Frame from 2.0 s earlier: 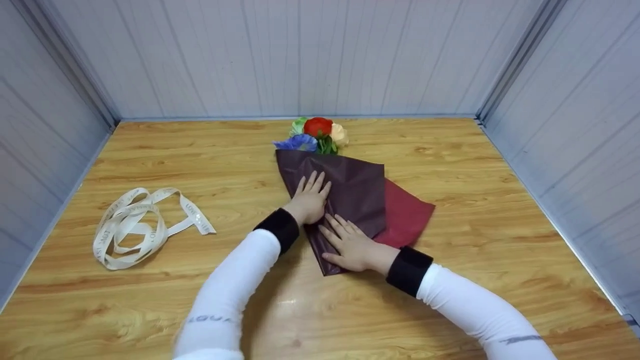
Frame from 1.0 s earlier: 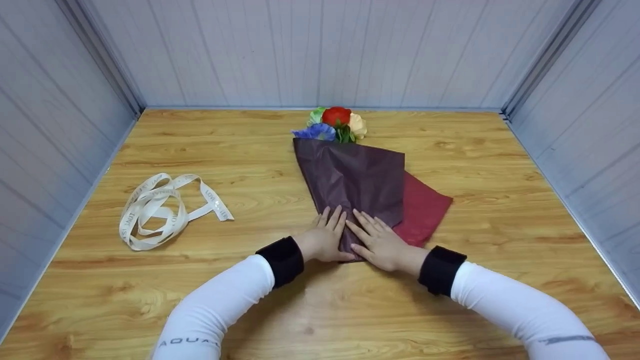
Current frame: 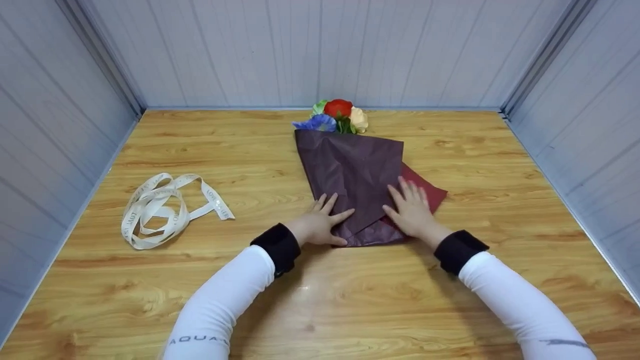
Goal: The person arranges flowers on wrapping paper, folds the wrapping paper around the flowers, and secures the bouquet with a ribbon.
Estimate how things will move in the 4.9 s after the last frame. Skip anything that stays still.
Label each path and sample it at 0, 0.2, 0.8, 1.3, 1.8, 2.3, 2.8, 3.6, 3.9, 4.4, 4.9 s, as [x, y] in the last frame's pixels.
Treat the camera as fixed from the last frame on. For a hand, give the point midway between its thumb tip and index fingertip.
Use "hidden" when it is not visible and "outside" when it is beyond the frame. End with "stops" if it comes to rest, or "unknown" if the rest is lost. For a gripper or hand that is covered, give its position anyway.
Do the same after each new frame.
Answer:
flower bouquet in maroon wrapping paper: [355, 173] [356, 172] [356, 173] [351, 170] [337, 168] [334, 169] [332, 169] [333, 166] stops
left hand: [349, 226] [349, 227] [349, 237] [350, 246] [350, 252] [354, 253] [351, 236] [362, 241] [364, 246] stops
right hand: [390, 191] [417, 187] [420, 189] [406, 166] [358, 159] [338, 168] [334, 176] [345, 206] [347, 203] [341, 201] [335, 189]

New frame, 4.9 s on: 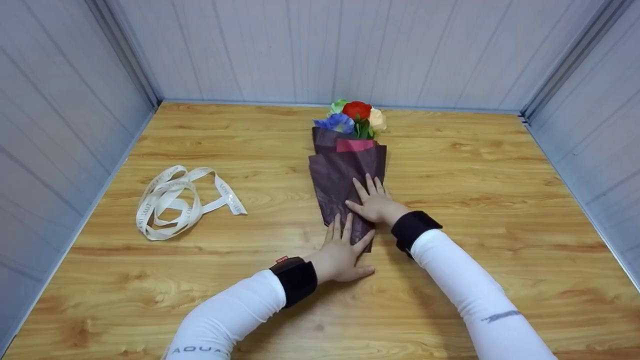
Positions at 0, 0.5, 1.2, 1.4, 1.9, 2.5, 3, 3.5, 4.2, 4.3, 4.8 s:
right hand: [347, 189] [359, 172] [365, 162] [367, 162] [371, 157] [354, 166] [333, 182] [331, 170] [337, 201] [335, 204] unknown

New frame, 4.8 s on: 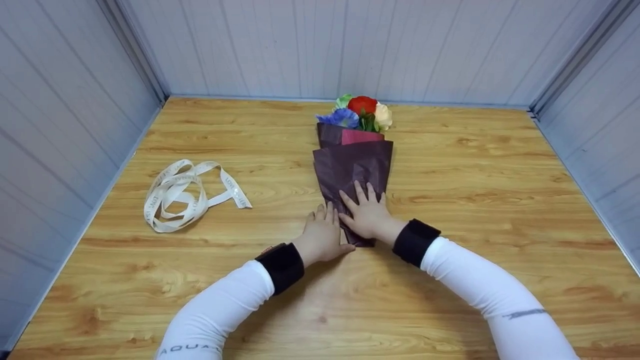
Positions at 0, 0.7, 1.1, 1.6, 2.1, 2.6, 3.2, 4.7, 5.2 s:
flower bouquet in maroon wrapping paper: [355, 164] [377, 160] [394, 156] [405, 153] [413, 153] [418, 153] [426, 151] [429, 147] [431, 149]
left hand: [344, 226] [358, 218] [376, 214] [389, 211] [403, 210] [405, 208] [412, 204] [409, 198] [372, 189]

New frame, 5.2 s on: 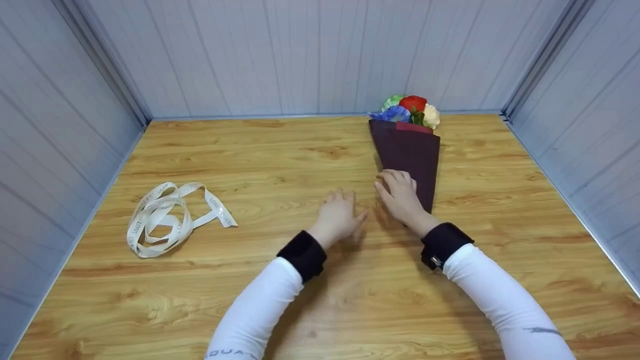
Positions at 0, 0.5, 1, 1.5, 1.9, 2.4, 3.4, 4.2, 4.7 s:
white printed ribbon: [169, 218] [169, 218] [169, 218] [170, 218] [170, 220] [175, 223] [209, 243] [264, 231] [273, 230]
left hand: [355, 200] [255, 212] [217, 232] [225, 227] [233, 222] [274, 233] [319, 230] [300, 227] [290, 230]
right hand: [372, 178] [349, 202] [339, 214] [334, 229] [333, 246] [326, 241] [364, 215] [367, 218] [351, 230]

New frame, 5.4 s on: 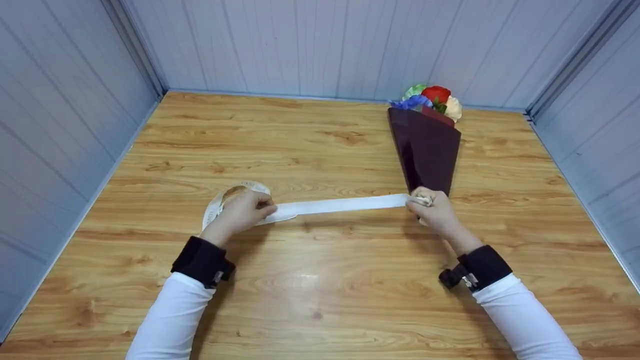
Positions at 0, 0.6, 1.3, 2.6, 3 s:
white printed ribbon: [305, 208] [315, 220] [321, 215] stops
left hand: [270, 210] [268, 219] [250, 218] [211, 203] [209, 197]
right hand: [409, 205] [410, 205] [424, 211] [455, 229] [459, 229]

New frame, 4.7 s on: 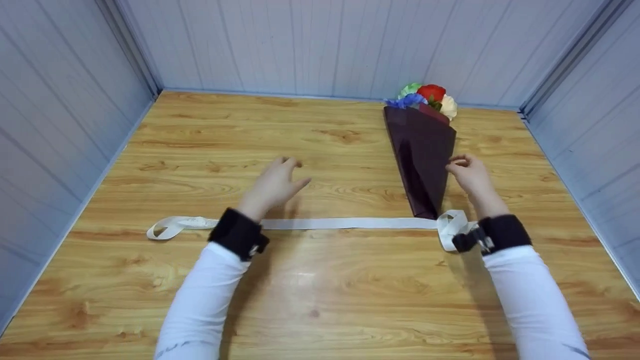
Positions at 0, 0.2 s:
left hand: [305, 170] [346, 165]

